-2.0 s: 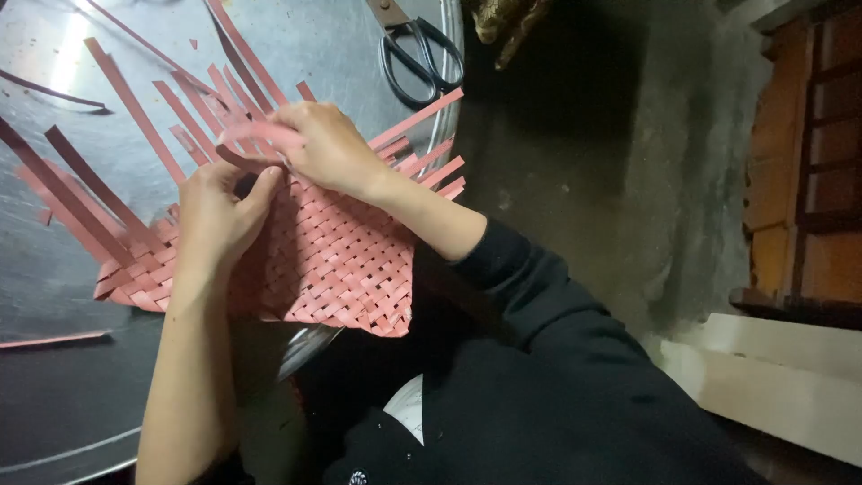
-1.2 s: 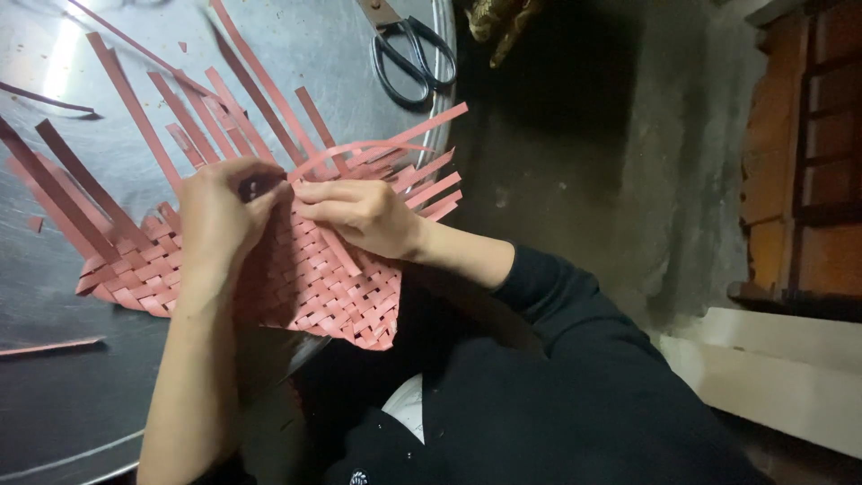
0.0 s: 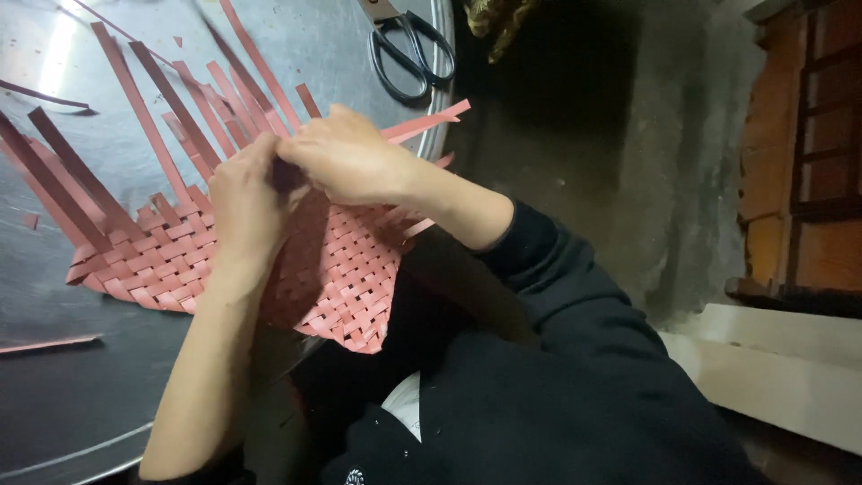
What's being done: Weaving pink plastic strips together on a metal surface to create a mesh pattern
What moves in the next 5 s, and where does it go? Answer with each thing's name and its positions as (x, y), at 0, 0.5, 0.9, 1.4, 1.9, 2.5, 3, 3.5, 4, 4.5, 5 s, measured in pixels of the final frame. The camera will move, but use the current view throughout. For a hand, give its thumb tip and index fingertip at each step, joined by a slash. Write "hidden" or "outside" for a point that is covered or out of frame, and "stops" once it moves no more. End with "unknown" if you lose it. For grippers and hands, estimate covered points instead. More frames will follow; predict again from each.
pink woven plastic strip mesh: (273, 248) (281, 250) (281, 247) (281, 250) (282, 252) (284, 250) (282, 249) (299, 259) stops
left hand: (302, 179)/(282, 162) (290, 166)/(287, 155) (300, 163)/(309, 155) (314, 176)/(309, 157) (302, 176)/(310, 166) (308, 180)/(308, 170) (323, 198)/(324, 166) (337, 188)/(339, 185) (337, 187)/(327, 189) (344, 166)/(354, 165) (356, 162)/(353, 171)
right hand: (325, 175)/(303, 167) (332, 174)/(330, 184) (309, 154)/(313, 141) (328, 183)/(310, 187) (343, 183)/(332, 158) (343, 184)/(340, 162) (343, 179)/(337, 160) (371, 167)/(372, 189) (357, 152)/(356, 183) (372, 166)/(373, 163) (364, 184)/(376, 175)

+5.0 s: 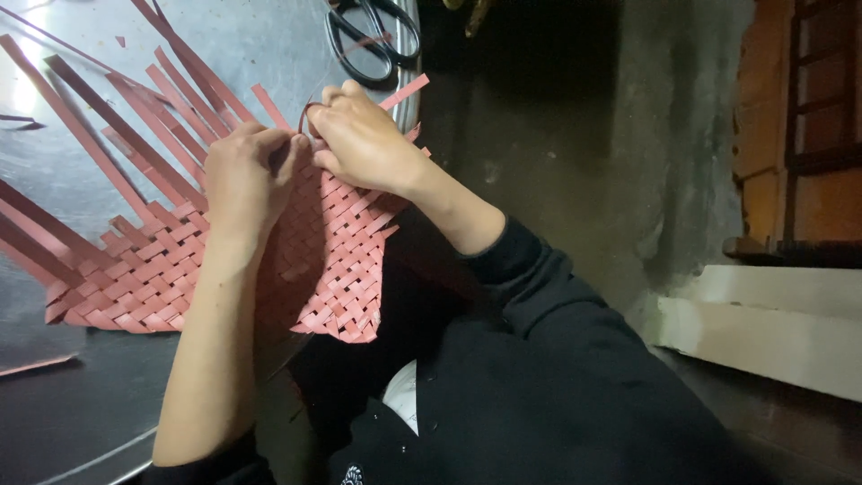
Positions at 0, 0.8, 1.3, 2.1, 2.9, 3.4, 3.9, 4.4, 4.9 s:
pink woven plastic strip mesh: (261, 244) (257, 246) (257, 250) (265, 242) (269, 245) (274, 244) (273, 244) (270, 247) (221, 206)
left hand: (300, 135)/(301, 145) (287, 144)/(298, 136) (306, 163)/(298, 146) (305, 155)/(305, 145) (311, 159)/(305, 141) (312, 191)/(309, 141) (313, 189)/(302, 154) (266, 202)/(275, 174) outside
right hand: (317, 157)/(328, 146) (316, 136)/(321, 148) (345, 201)/(356, 192) (378, 133)/(361, 120) (397, 240)/(408, 234) (350, 231)/(361, 210) (329, 234)/(330, 204) (367, 228)/(326, 205) (318, 170)/(292, 147)

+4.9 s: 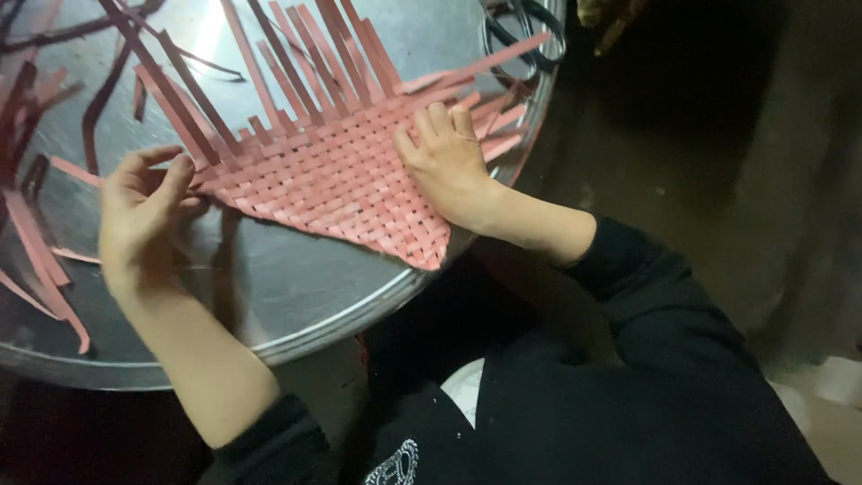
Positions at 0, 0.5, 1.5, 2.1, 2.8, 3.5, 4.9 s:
pink woven plastic strip mesh: (350, 175) (342, 180) (340, 199) (334, 198) (338, 195) stops
left hand: (186, 156)/(183, 148) (205, 206)/(200, 185) (215, 225)/(190, 235) (197, 230)/(206, 225) (206, 216)/(209, 202) (204, 216)/(207, 202) (217, 208)/(221, 202)
right hand: (429, 155)/(413, 133) (262, 214)/(281, 156) (251, 232)/(265, 176) (178, 219)/(210, 216) (228, 215)/(215, 216) (219, 207)/(221, 199) (234, 211)/(231, 215)

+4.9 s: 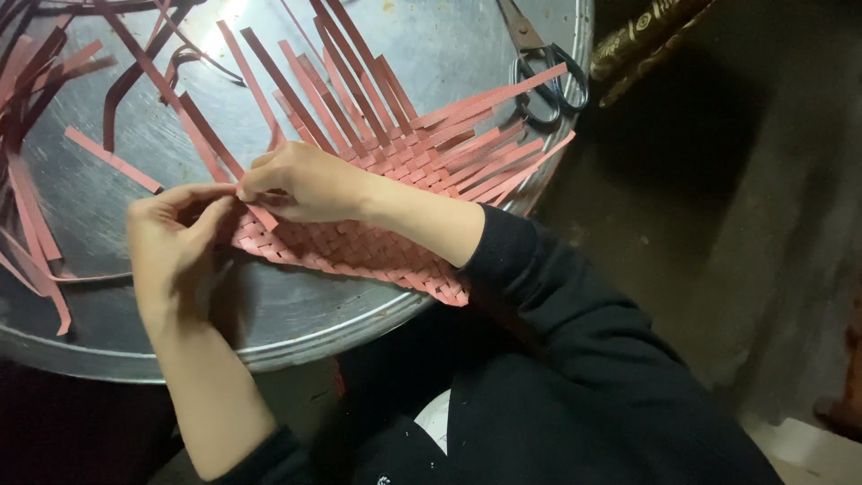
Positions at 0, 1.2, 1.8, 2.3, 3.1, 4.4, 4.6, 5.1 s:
left hand: (239, 197)/(243, 191) (257, 209)/(209, 176) (283, 188)/(269, 175) (285, 187)/(267, 173) (306, 213)/(265, 169) (250, 172)/(229, 197) (257, 179)/(263, 176) (259, 193)/(264, 179)
right hand: (254, 203)/(251, 206) (275, 184)/(270, 190) (345, 136)/(316, 126) (352, 160)/(329, 146) (347, 168)/(321, 180) (284, 188)/(271, 179) (297, 189)/(275, 182) (305, 187)/(275, 179)

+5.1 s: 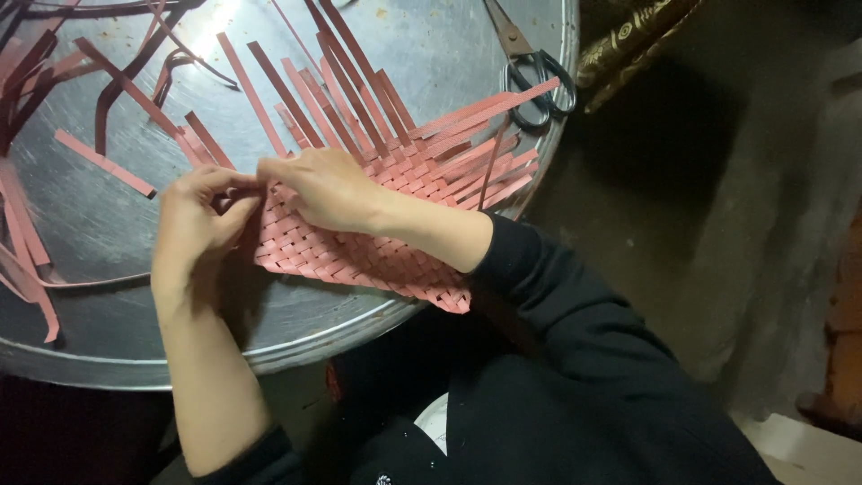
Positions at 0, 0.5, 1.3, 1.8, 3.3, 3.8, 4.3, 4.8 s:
left hand: (256, 196)/(260, 182) (278, 208)/(269, 188) (291, 197)/(277, 184) (281, 182)/(273, 184) (278, 181)/(269, 190) (275, 178)/(274, 187) (282, 189)/(277, 181) (306, 212)/(282, 187)
right hand: (301, 190)/(271, 182) (299, 199)/(301, 183) (298, 183)/(287, 173) (303, 149)/(279, 150) (297, 151)/(270, 140) (278, 170)/(271, 164) (297, 186)/(286, 185) (316, 191)/(298, 173)

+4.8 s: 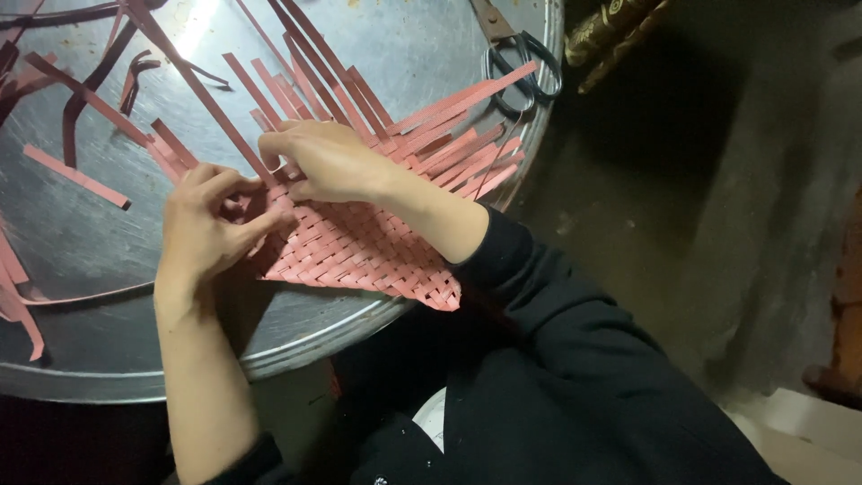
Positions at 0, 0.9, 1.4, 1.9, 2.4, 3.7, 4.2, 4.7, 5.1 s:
left hand: (287, 213)/(260, 188) (267, 200)/(277, 163) (262, 192)/(271, 170) (275, 175)/(268, 170) (278, 167)/(272, 169) (285, 168)/(282, 169) (287, 172)/(282, 171) (283, 166)/(273, 172) (290, 158)/(271, 178)
right hand: (297, 191)/(276, 174) (283, 137)/(289, 155) (264, 134)/(282, 136) (275, 136)/(276, 134) (302, 150)/(292, 165) (362, 195)/(342, 192) (354, 199)/(336, 194) (350, 198)/(324, 191) (349, 202)/(322, 190)

